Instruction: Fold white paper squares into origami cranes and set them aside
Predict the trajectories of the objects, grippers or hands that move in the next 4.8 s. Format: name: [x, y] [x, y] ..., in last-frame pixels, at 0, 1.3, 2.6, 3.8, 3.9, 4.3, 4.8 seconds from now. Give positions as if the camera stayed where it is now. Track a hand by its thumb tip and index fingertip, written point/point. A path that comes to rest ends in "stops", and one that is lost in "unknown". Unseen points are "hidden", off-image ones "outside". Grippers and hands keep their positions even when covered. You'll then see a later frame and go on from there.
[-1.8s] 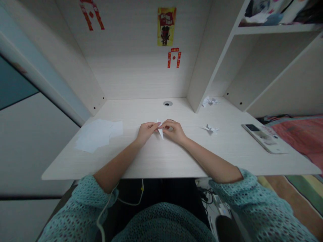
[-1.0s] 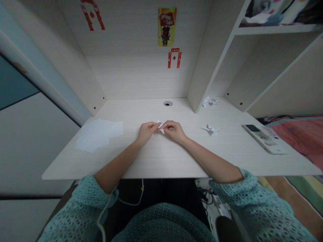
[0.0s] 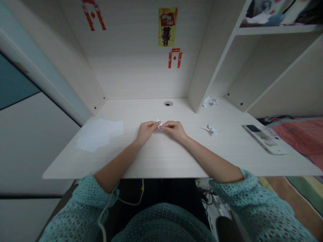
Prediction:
right hand: [161, 129]/[161, 128] [163, 125]/[162, 124] [161, 126]/[161, 121] [163, 125]/[161, 123] [163, 125]/[161, 124] [163, 125]/[162, 128] [164, 125]/[163, 127]

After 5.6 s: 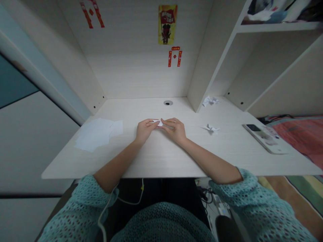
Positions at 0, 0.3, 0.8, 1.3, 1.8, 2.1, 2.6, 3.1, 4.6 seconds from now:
left hand: [159, 122]/[159, 121] [159, 122]/[159, 122] [160, 123]/[159, 122] [160, 123]/[160, 121] [160, 124]/[158, 124] [158, 123]/[158, 124] [159, 122]/[160, 123] [162, 125]/[160, 120] [164, 129]/[162, 130]
right hand: [161, 127]/[160, 120] [161, 127]/[160, 120] [161, 126]/[160, 122] [163, 123]/[161, 123] [164, 122]/[163, 124] [162, 124]/[161, 126] [161, 129]/[160, 129] [162, 126]/[162, 125] [162, 124]/[162, 126]

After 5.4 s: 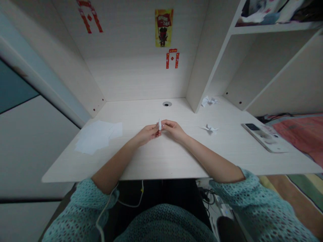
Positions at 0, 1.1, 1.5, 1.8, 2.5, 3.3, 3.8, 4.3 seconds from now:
right hand: [161, 126]/[158, 126] [162, 124]/[161, 124] [162, 125]/[160, 123] [164, 124]/[161, 123] [162, 124]/[162, 124] [166, 120]/[165, 122] stops

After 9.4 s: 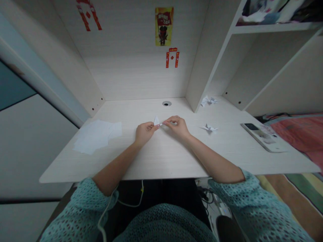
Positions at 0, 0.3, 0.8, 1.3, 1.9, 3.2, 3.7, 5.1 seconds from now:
left hand: [159, 127]/[157, 130] [161, 127]/[158, 130] [160, 125]/[159, 128] [161, 125]/[160, 128] [160, 127]/[159, 124] [155, 121]/[155, 122] [155, 121]/[155, 121] [155, 123]/[155, 124]

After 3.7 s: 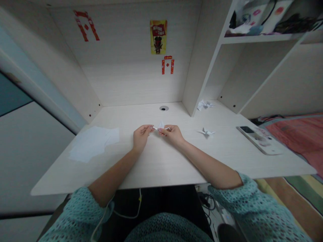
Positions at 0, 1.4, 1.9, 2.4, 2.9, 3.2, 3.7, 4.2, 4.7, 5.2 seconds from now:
white paper origami crane: [160, 126] [157, 130] [157, 128] [158, 130] [157, 130] [157, 130] [157, 133] [158, 133] [157, 131] [157, 130]
left hand: [152, 127]/[153, 126] [152, 128]/[152, 129] [157, 130]/[155, 134] [155, 131]/[154, 133] [158, 133]/[158, 132] [155, 131]/[156, 133] [157, 132]/[157, 135] [157, 132]/[157, 135] [156, 129]/[155, 134] [155, 129]/[154, 134]

